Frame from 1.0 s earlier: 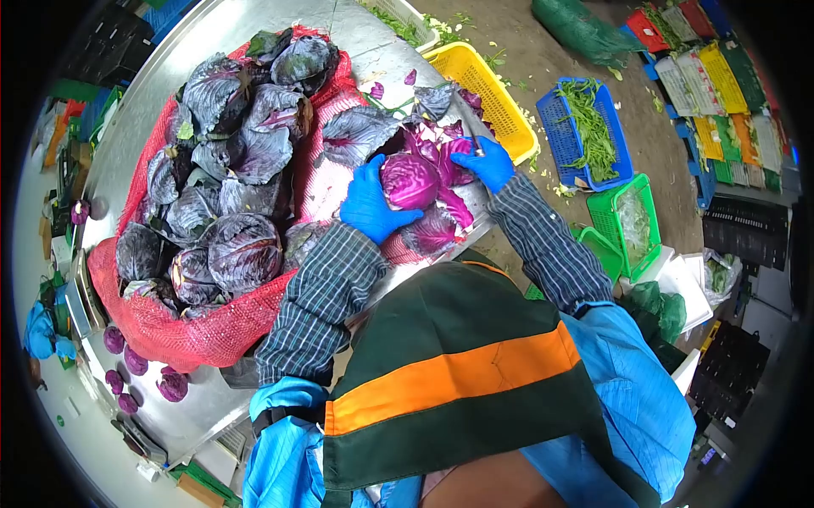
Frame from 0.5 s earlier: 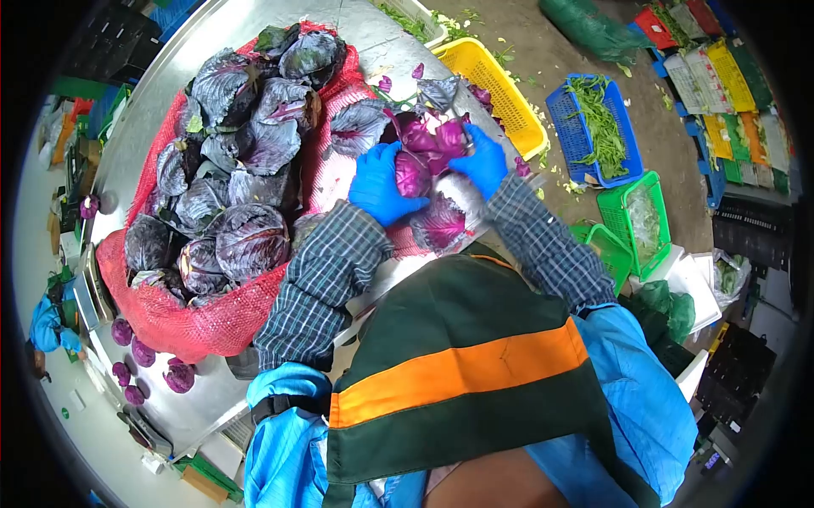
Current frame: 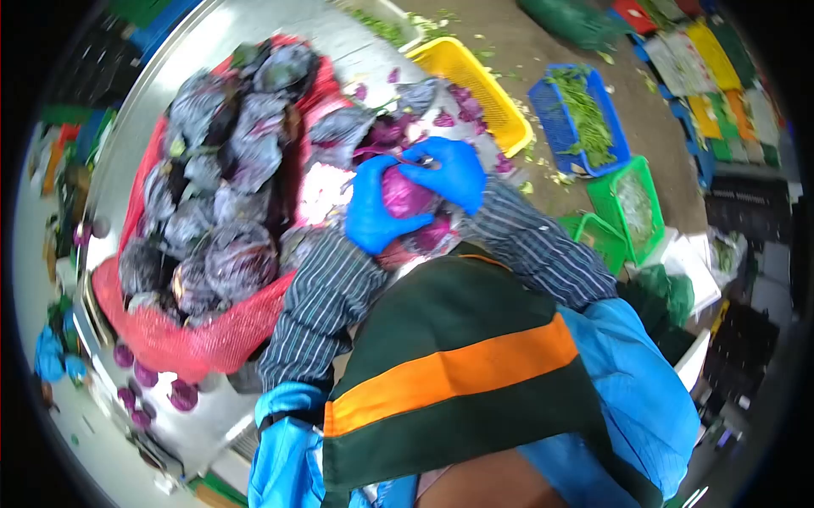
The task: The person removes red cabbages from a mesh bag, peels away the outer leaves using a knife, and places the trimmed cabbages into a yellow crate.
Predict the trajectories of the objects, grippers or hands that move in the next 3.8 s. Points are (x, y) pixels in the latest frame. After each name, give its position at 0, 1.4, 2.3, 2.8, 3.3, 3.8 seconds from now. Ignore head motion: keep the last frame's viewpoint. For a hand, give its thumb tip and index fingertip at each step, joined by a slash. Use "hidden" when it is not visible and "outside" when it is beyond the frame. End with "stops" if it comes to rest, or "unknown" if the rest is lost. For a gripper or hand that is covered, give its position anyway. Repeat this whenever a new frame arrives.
peeled red cabbage: (406, 192) (399, 179) (403, 184) (390, 181) (389, 182) (390, 174)
small knife: (404, 159) (417, 145) (459, 145) (405, 160) (402, 164) (410, 116)
torn purple cabbage leaf: hidden hidden (442, 164) (448, 133) stops
left hand: (425, 218)/(394, 161) (417, 191)/(378, 158) (415, 200)/(377, 163) (396, 183)/(365, 165) (403, 182)/(365, 170) (393, 197)/(361, 149)
right hand: (410, 174)/(413, 150) (420, 176)/(433, 168) (456, 156)/(460, 156) (410, 196)/(423, 167) (417, 192)/(420, 164) (432, 154)/(427, 119)

